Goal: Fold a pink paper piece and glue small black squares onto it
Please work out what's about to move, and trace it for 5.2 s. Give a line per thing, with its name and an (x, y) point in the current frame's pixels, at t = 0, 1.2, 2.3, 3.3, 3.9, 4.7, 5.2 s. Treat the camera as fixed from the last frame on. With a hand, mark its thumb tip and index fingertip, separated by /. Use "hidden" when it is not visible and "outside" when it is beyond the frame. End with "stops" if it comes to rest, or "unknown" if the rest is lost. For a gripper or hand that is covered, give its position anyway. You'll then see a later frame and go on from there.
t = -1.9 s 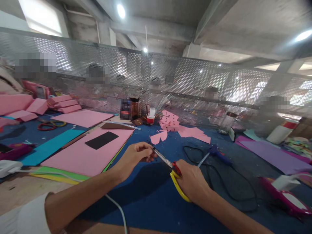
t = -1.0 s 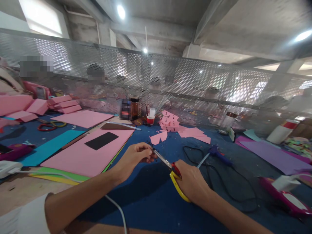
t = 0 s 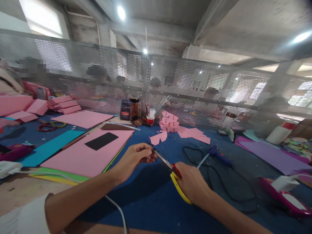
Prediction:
red and yellow scissors: (173, 171) (176, 168) (179, 159) (180, 147) (167, 136) (171, 138) (171, 138)
notched pink paper piece: (158, 137) (158, 137) (158, 137) (142, 117) (138, 128) (146, 137) (152, 143)
left hand: (153, 152)/(154, 152) (152, 148)/(154, 152) (152, 137)/(152, 133) (136, 122)/(137, 122) (130, 133)/(131, 134) unknown
right hand: (176, 174)/(178, 176) (178, 172)/(179, 174) (180, 161)/(185, 165) (181, 150)/(184, 149) (168, 136)/(170, 134) (217, 140)/(214, 137) (217, 156)/(219, 151)

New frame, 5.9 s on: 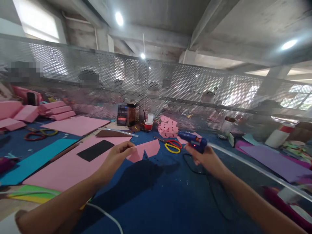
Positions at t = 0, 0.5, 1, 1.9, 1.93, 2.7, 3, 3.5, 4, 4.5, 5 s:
notched pink paper piece: (144, 149) (141, 144) (144, 149) (148, 155) (148, 155) (149, 157) stops
blue hot glue gun: (195, 140) (180, 163) (181, 164) (176, 167) (176, 167) (173, 169) stops
left hand: (136, 148)/(136, 154) (133, 145)/(134, 146) (137, 149)/(137, 152) (140, 153)/(139, 155) (140, 153)/(140, 155) (141, 155)/(142, 158) stops
right hand: (188, 147)/(188, 149) (175, 170)/(174, 172) (173, 172)/(174, 175) (173, 175)/(175, 176) (172, 175)/(175, 176) (171, 176)/(180, 179) stops

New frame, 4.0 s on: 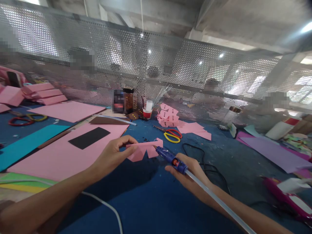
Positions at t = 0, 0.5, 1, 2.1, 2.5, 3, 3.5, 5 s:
notched pink paper piece: (145, 148) (145, 148) (145, 147) (128, 124) (130, 126) (134, 129) (143, 142) (146, 149)
blue hot glue gun: (172, 160) (172, 159) (172, 159) (175, 156) (174, 158) (175, 156) (181, 152) (177, 157)
small black square: hidden hidden hidden hidden hidden (154, 154) (155, 143) (154, 145)
left hand: (137, 146)/(138, 148) (137, 145)/(138, 148) (137, 145)/(138, 148) (121, 127)/(125, 127) (123, 129)/(127, 128) (128, 135)/(127, 135) (135, 141)/(136, 145) (139, 146)/(137, 150)
right hand: (169, 168)/(180, 171) (170, 168)/(180, 171) (170, 167)/(181, 170) (173, 167)/(173, 166) (174, 169)/(174, 169) (173, 166)/(173, 166) (174, 161)/(174, 161) (174, 164)/(174, 164)

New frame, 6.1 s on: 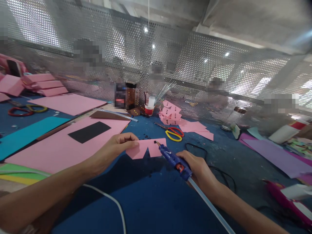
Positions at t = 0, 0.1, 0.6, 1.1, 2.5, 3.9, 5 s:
blue hot glue gun: (176, 162) (176, 162) (176, 162) (175, 163) (177, 160) (176, 160) (180, 156)
right hand: (186, 170)/(174, 161) (186, 172)/(174, 161) (184, 170)/(175, 161) (185, 173)/(174, 164) (175, 167)/(182, 169) (176, 165)/(184, 169) (174, 164)/(177, 168)

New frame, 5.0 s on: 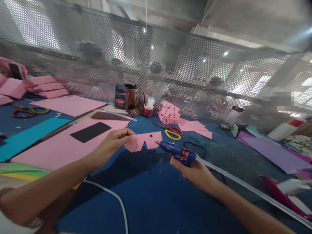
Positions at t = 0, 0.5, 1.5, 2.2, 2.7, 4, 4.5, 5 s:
notched pink paper piece: (144, 139) (138, 129) (140, 131) (144, 140) (146, 144) stops
blue hot glue gun: (178, 153) (178, 162) (177, 162) (184, 149) (184, 151) (181, 153) stops
small black square: (151, 136) (143, 125) (145, 127) (151, 136) (153, 140) stops
small black square: hidden hidden (155, 165) (156, 145) stops
left hand: (136, 137)/(137, 140) (131, 130)/(131, 133) (132, 131)/(132, 134) (137, 137)/(137, 141) (138, 139)/(137, 144) stops
right hand: (172, 161)/(175, 164) (178, 176)/(178, 175) (177, 173)/(178, 173) (178, 160)/(178, 161) (177, 161)/(177, 161) stops

